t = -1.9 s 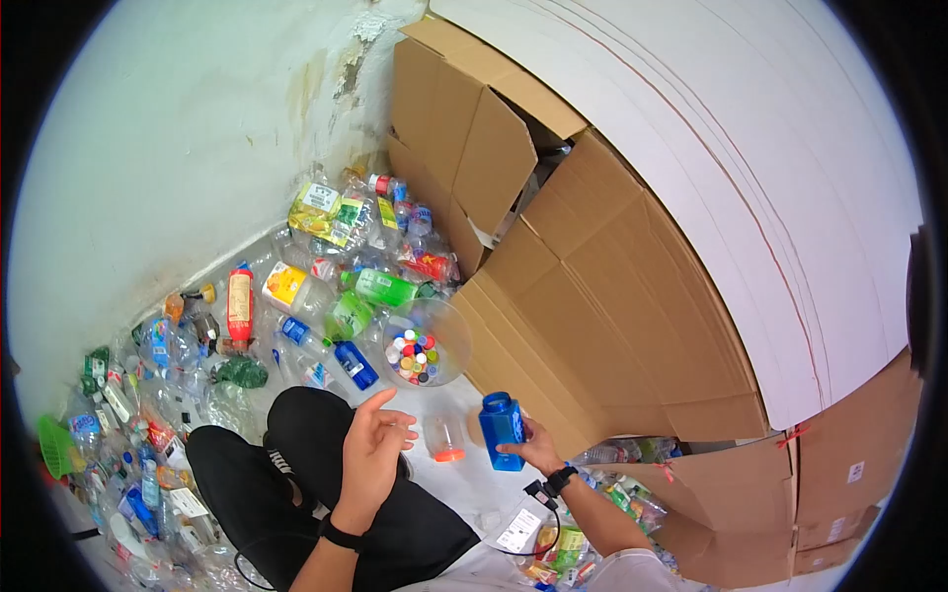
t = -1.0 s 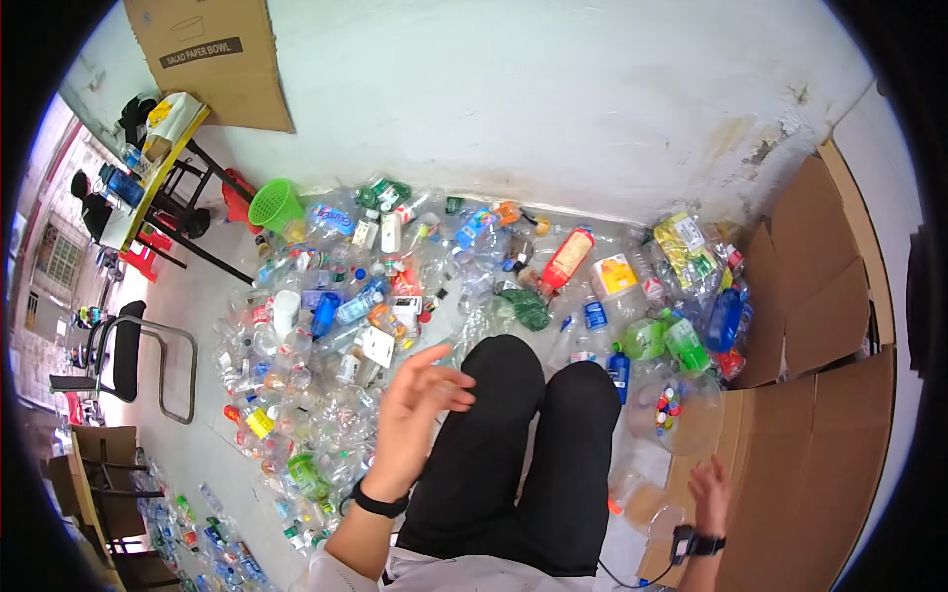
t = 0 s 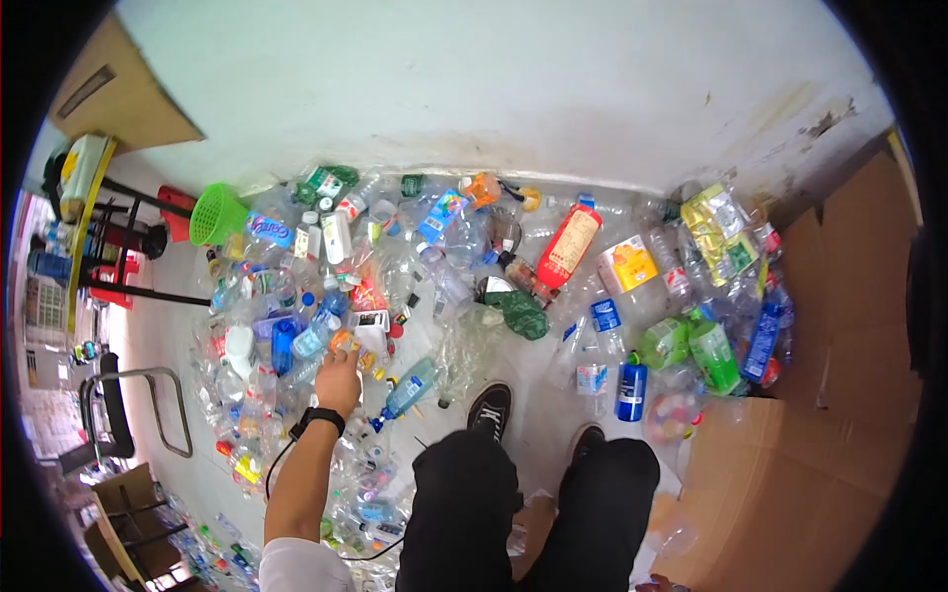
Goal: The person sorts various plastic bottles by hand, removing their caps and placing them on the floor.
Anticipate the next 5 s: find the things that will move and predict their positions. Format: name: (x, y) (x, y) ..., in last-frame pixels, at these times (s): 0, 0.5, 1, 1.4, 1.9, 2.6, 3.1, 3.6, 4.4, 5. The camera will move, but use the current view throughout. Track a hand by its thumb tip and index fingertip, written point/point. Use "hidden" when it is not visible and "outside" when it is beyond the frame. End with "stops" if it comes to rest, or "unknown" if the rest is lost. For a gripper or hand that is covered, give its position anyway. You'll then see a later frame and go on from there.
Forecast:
small bottle with yellow-orange label: (351, 348) (360, 353) (369, 318) (755, 432) (784, 580) outside outside outside outside outside
yellow bottle cap: (378, 373) (378, 373) (376, 284) (734, 235) (796, 517) (729, 567) (726, 588) (709, 591) (716, 578) (721, 569)
left hand: (353, 374)/(355, 355) (354, 347)/(359, 342) (376, 340)/(363, 309) (718, 489)/(745, 377) outside/(783, 560) outside outside outside outside/(746, 586) outside/(749, 589)
right hand: (644, 587)/(647, 579) (647, 589)/(654, 580) (669, 564)/(682, 551) (747, 551)/(784, 512) outside/(796, 558) outside/(756, 583) outside outside outside/(734, 589) outside/(735, 583)

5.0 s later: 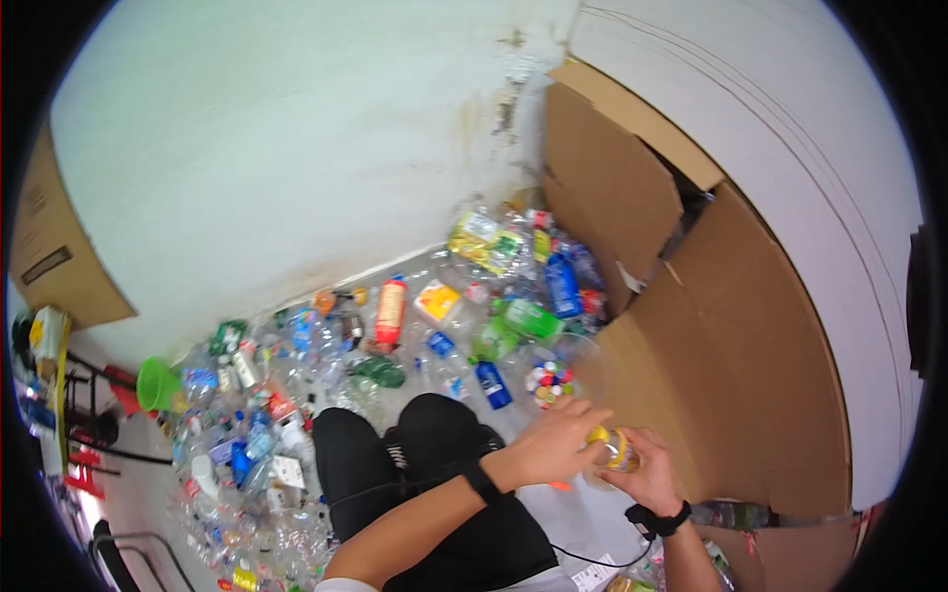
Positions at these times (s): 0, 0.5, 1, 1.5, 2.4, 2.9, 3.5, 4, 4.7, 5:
small bottle with yellow-orange label: (618, 450) (593, 459) (631, 479) (645, 481) (645, 478) (644, 478) (645, 490) (610, 486) (544, 221) (544, 221)
left hand: (605, 448)/(611, 422) (601, 446)/(607, 420) (606, 391)/(607, 354) (584, 418)/(584, 385) (577, 420)/(579, 388) (577, 422)/(577, 391) (572, 425)/(574, 394) (551, 432)/(555, 393) (335, 480)/(317, 447) (298, 505)/(287, 488)
right hand: (602, 475)/(619, 435) (606, 472)/(622, 435) (641, 490)/(657, 466) (658, 477)/(661, 473) (657, 473)/(662, 468) (657, 474)/(661, 469) (639, 504)/(654, 489) (606, 485)/(618, 472) (582, 413)/(599, 381) (591, 473)/(599, 459)

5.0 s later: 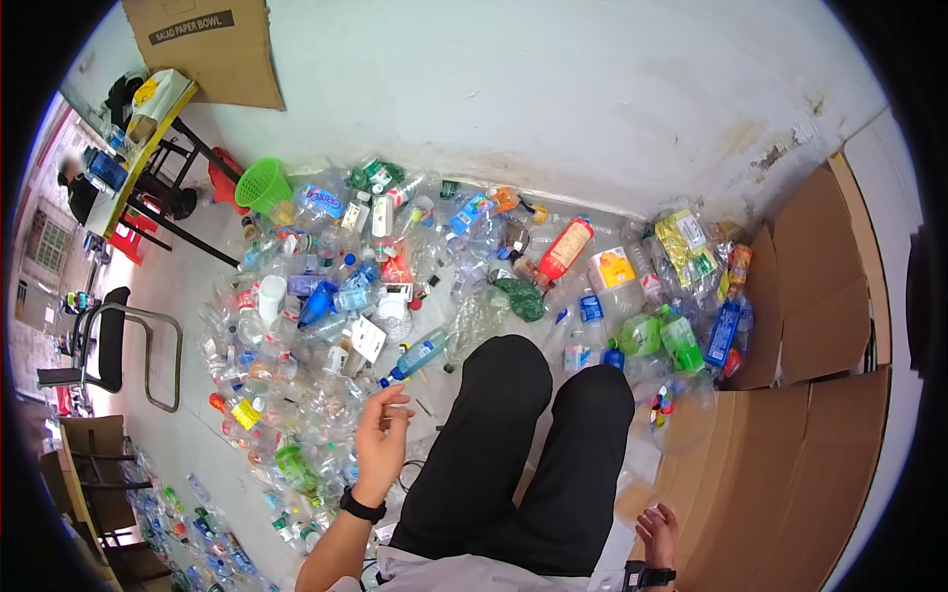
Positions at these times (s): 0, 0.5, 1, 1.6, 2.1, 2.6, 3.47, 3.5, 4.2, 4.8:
clear bottle with pale blue label: (350, 297) (350, 297) (376, 277) (418, 246) (757, 395) (757, 509) (717, 536) (717, 536) (715, 530) (706, 527)
white bottle cap: hidden hidden hidden (394, 212) (760, 339) (769, 482) hidden hidden hidden (717, 496)
left hand: (404, 412)/(402, 387) (379, 323)/(371, 306) unknown

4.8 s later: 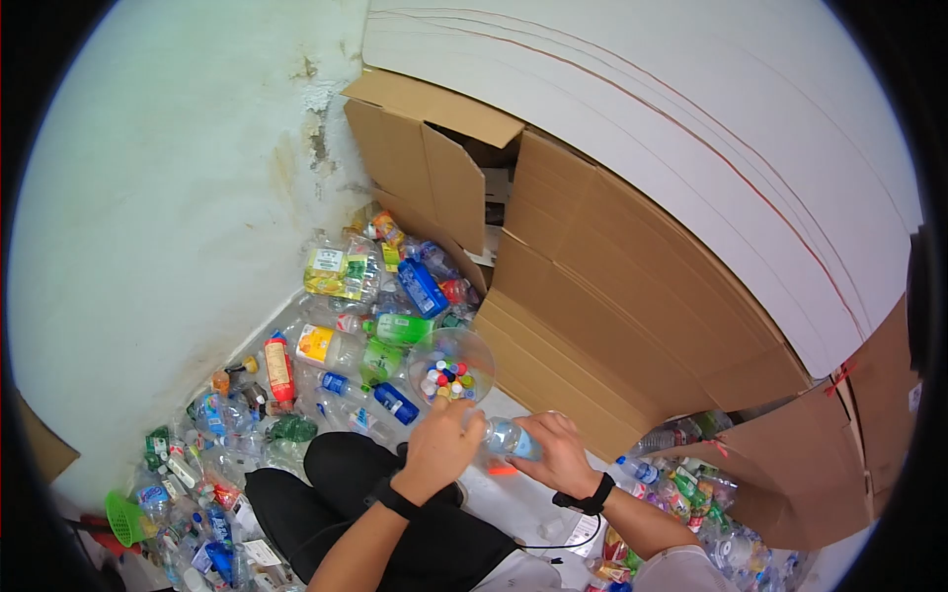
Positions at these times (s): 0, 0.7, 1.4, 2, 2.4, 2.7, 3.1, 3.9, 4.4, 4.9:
clear bottle with pale blue label: (508, 440) (585, 438) (588, 429) (584, 428) (584, 428) (586, 431) (591, 457) (378, 231) stops
left hand: (481, 419)/(471, 402) (434, 408)/(421, 376) (429, 421)/(416, 386) (427, 422)/(415, 386) (430, 422)/(417, 390) (428, 422)/(415, 388) (393, 439)/(380, 403) (238, 581)/(217, 559) (262, 583)/(256, 577) (281, 580)/(275, 578)
right hand: (518, 460)/(520, 425) (590, 442)/(588, 429) (584, 426)/(586, 422) (583, 427)/(583, 421) (582, 426)/(582, 420) (583, 428)/(584, 422) (573, 461)/(580, 446) (426, 374)/(433, 339) (512, 438)/(520, 426) (504, 435)/(512, 423)

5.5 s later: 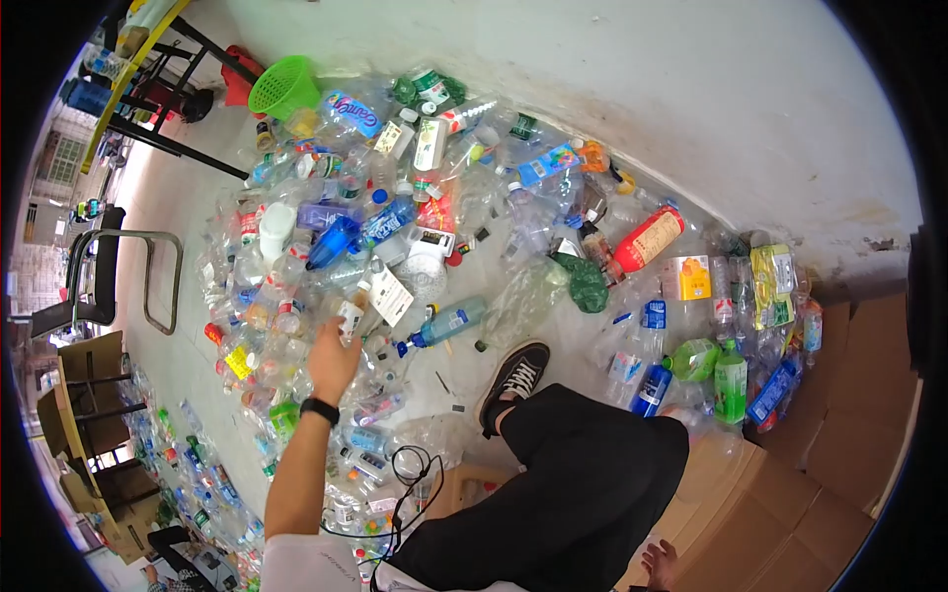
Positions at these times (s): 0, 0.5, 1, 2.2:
clear unlabeled bottle: hidden hidden (336, 261) (765, 563)
left hand: (357, 341)/(344, 321) (344, 277)/(351, 257) (346, 282)/(346, 257) (744, 583)/(773, 540)
right hand: (663, 548)/(663, 541) (649, 556)/(652, 553) (651, 550)/(656, 548) (738, 583)/(781, 569)

